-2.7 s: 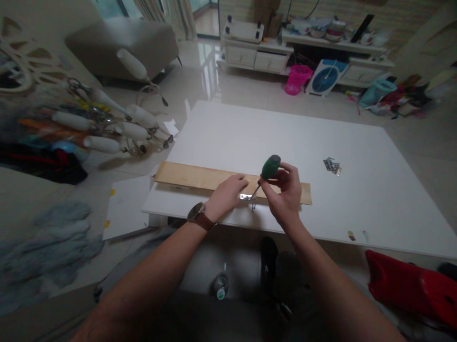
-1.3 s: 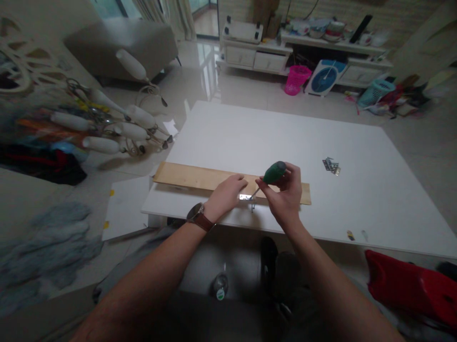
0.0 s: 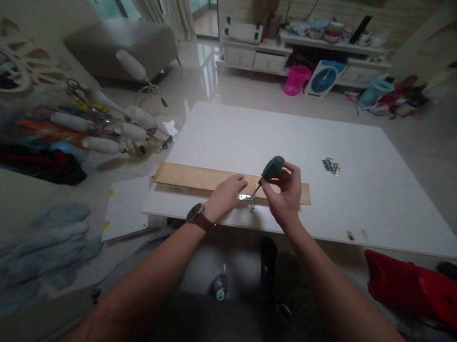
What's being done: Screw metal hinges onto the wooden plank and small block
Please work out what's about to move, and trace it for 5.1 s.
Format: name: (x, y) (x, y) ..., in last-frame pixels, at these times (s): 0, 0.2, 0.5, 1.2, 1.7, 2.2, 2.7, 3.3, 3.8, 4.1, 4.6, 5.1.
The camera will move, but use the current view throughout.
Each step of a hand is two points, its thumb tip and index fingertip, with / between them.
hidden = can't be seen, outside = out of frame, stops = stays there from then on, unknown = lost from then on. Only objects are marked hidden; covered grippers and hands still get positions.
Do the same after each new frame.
right hand: (261, 181)/(277, 165) (260, 180)/(278, 166) (261, 180)/(277, 165) (261, 178)/(281, 164) (261, 177)/(279, 164) (258, 176)/(277, 161) (259, 177)/(279, 162) (261, 179)/(277, 162) (256, 178)/(276, 163) (258, 180)/(274, 163) (259, 183)/(275, 163) (253, 187)/(264, 172)

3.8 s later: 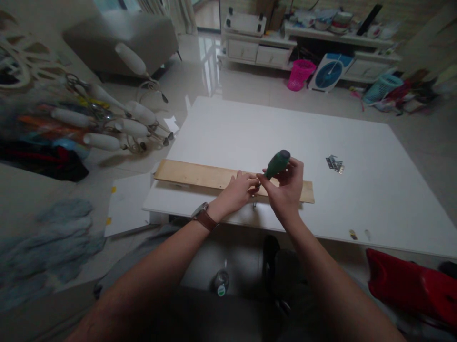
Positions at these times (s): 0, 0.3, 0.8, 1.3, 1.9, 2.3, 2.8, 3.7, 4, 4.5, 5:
green-handled screwdriver: (275, 166) (271, 167) (273, 168) (267, 171) (272, 171) (269, 170) (276, 172) (273, 168) (272, 168) (281, 164) (289, 164)
right hand: (259, 176)/(280, 160) (261, 178)/(278, 161) (261, 181)/(278, 161) (256, 185)/(267, 170) (259, 186)/(267, 173) (257, 184)/(263, 172) (256, 182)/(264, 170) (258, 183)/(266, 168) (257, 182)/(265, 171) (260, 180)/(269, 167) (265, 178)/(275, 167)

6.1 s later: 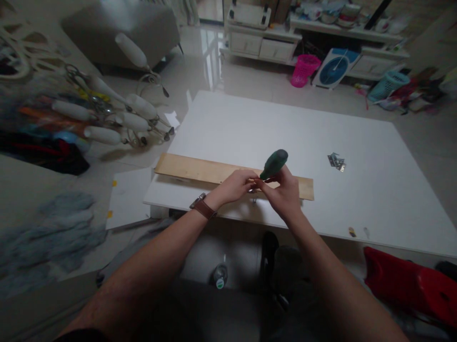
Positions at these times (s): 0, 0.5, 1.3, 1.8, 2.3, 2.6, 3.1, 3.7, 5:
green-handled screwdriver: (272, 166) (270, 164) (275, 166) (278, 163) (295, 160) (288, 162) stops
left hand: (258, 185)/(261, 188) (260, 185)/(263, 186) (258, 185)/(264, 188) (258, 185)/(266, 186) (254, 190)/(256, 192) (254, 188)/(254, 190) (253, 188)/(253, 191) (254, 188)/(255, 191) (263, 205)/(259, 211)
right hand: (255, 179)/(265, 175) (257, 179)/(265, 169) (259, 179)/(268, 166) (260, 177)/(265, 167) (272, 171)/(278, 165) (275, 176)/(277, 173) (276, 177)/(277, 175) (279, 177)/(280, 176) (280, 177)/(282, 175)

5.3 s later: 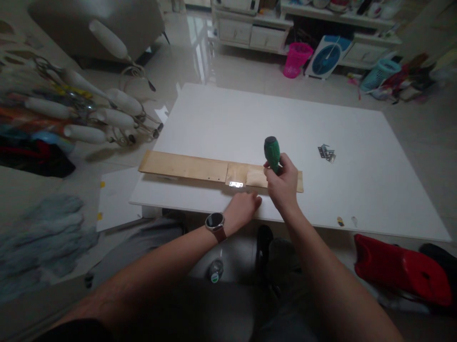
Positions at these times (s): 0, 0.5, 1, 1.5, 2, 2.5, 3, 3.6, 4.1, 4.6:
green-handled screwdriver: (273, 155) (271, 151) (262, 151) (257, 155) (252, 155) (241, 158) (243, 157) (249, 158) stops
small metal screw: hidden (249, 212) (234, 201) (231, 188) stops
left hand: (256, 201)/(255, 205) (251, 219)/(252, 221) (235, 197)/(229, 192) (231, 190)/(230, 188) (231, 186)/(230, 187) (230, 186)/(231, 187) (231, 186)/(232, 186) stops
right hand: (266, 169)/(268, 168) (262, 160)/(266, 157) (245, 159)/(251, 153) (240, 163)/(245, 159) (237, 165)/(242, 161) (232, 170)/(239, 161) (233, 172)/(240, 161) (233, 174)/(236, 165) (232, 173)/(234, 166) (232, 172)/(237, 161)

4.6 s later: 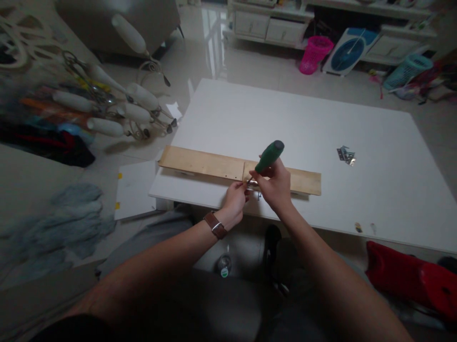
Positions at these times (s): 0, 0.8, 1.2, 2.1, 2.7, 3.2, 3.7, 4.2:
green-handled screwdriver: (268, 158) (266, 156) (265, 158) (258, 160) (261, 158) stops
left hand: (249, 182)/(246, 185) (245, 183)/(239, 182) (252, 179)/(259, 173) (251, 180)/(256, 181) stops

